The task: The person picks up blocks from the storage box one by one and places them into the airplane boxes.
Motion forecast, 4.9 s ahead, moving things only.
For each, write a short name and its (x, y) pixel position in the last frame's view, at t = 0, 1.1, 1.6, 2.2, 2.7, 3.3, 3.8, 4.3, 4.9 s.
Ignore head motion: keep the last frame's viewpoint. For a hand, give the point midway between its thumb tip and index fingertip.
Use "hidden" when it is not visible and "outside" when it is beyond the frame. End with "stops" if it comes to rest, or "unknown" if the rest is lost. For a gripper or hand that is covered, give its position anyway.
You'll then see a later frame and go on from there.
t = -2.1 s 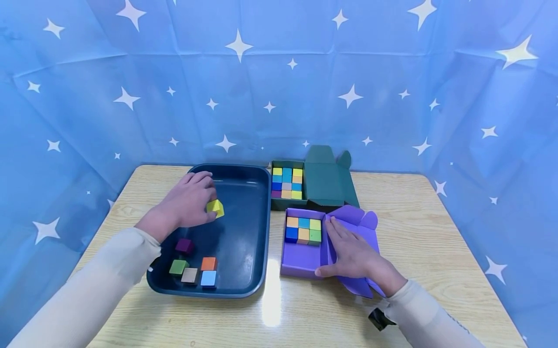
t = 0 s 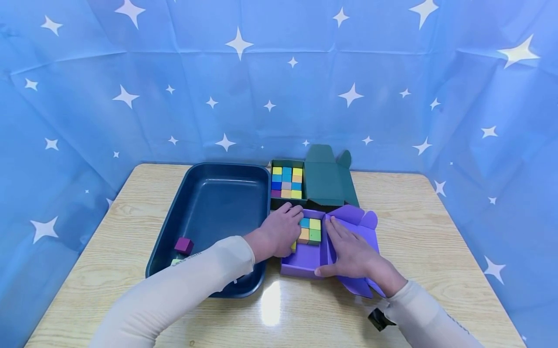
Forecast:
purple block: (184, 246) (184, 246) (184, 246) (185, 246) (186, 244) (193, 234) (207, 224) (228, 220) (271, 219)
left hand: (303, 241) (252, 213) (208, 230) (190, 248) (191, 246) (198, 235) (213, 225) (234, 219) (280, 218)

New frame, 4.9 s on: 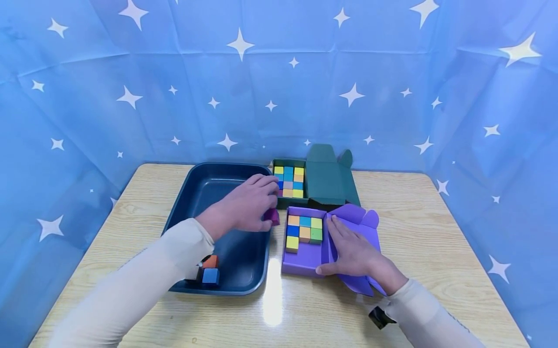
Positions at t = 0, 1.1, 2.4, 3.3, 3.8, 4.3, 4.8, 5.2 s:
purple block: (272, 217) (306, 247) stops
orange block: (210, 262) (210, 262) (210, 262) (211, 259) (210, 255) (222, 235) (270, 222) (304, 232)
left hand: (281, 217) (316, 241) (217, 260) (218, 259) (216, 256) (228, 236) (277, 224) (312, 234)

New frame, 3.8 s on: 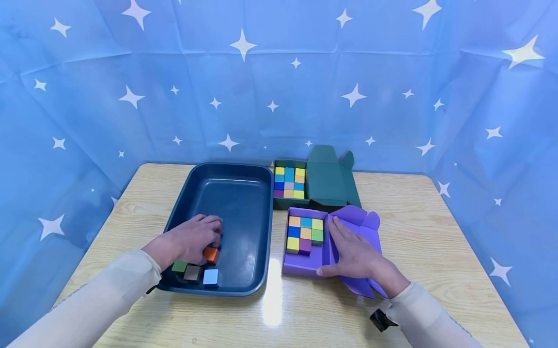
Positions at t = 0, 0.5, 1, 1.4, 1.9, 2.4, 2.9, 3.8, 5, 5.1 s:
orange block: (211, 255) (223, 235) (271, 223) (305, 233) (318, 242) (319, 247) stops
green block: (180, 266) (180, 266) (180, 266) (180, 266) (180, 266) (180, 266) (180, 266) (180, 266) (185, 252) (186, 248)
left hand: (217, 257) (229, 236) (278, 225) (313, 235) (327, 243) (327, 243) (292, 224) (192, 259) (188, 252) (190, 248)

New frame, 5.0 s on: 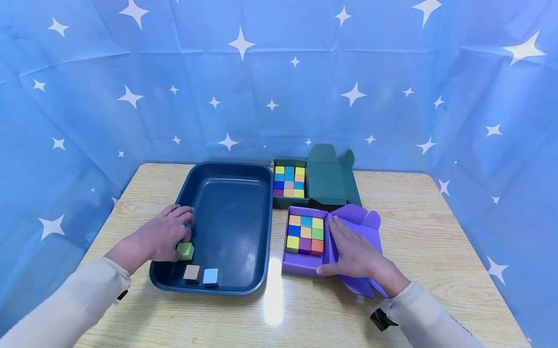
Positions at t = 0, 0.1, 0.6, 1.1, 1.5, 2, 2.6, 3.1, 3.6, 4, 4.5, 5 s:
green block: (185, 251) (186, 248) (213, 229) (256, 225) (285, 237) (294, 250) (295, 256) stops
left hand: (188, 251) (190, 247) (218, 228) (264, 224) (295, 234) (303, 249) (305, 248) (302, 241) (254, 229) (211, 248) (197, 271) (195, 276)

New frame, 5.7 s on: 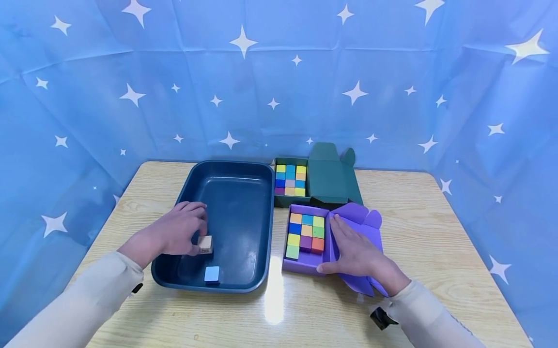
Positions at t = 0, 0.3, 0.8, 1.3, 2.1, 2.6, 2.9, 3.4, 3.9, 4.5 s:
natural wood block: (205, 245) (223, 231) (263, 225) (298, 239) (305, 254) stops
left hand: (206, 248) (224, 235) (268, 225) (302, 241) (311, 253) (311, 250) (290, 239) (234, 245) (220, 271) (218, 274)

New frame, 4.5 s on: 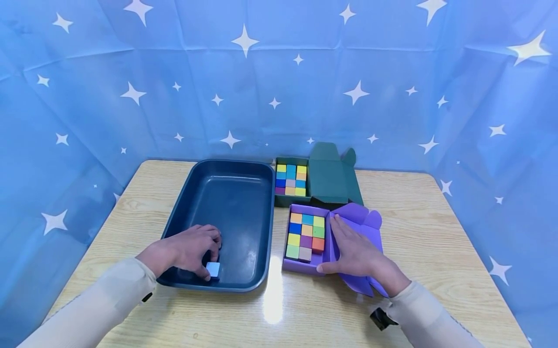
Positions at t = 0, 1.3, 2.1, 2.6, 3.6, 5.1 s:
light blue block: (213, 270) (293, 234) (320, 252) (319, 256) stops
left hand: (218, 273) (300, 235) (326, 253) (325, 257) (324, 255) (188, 200)

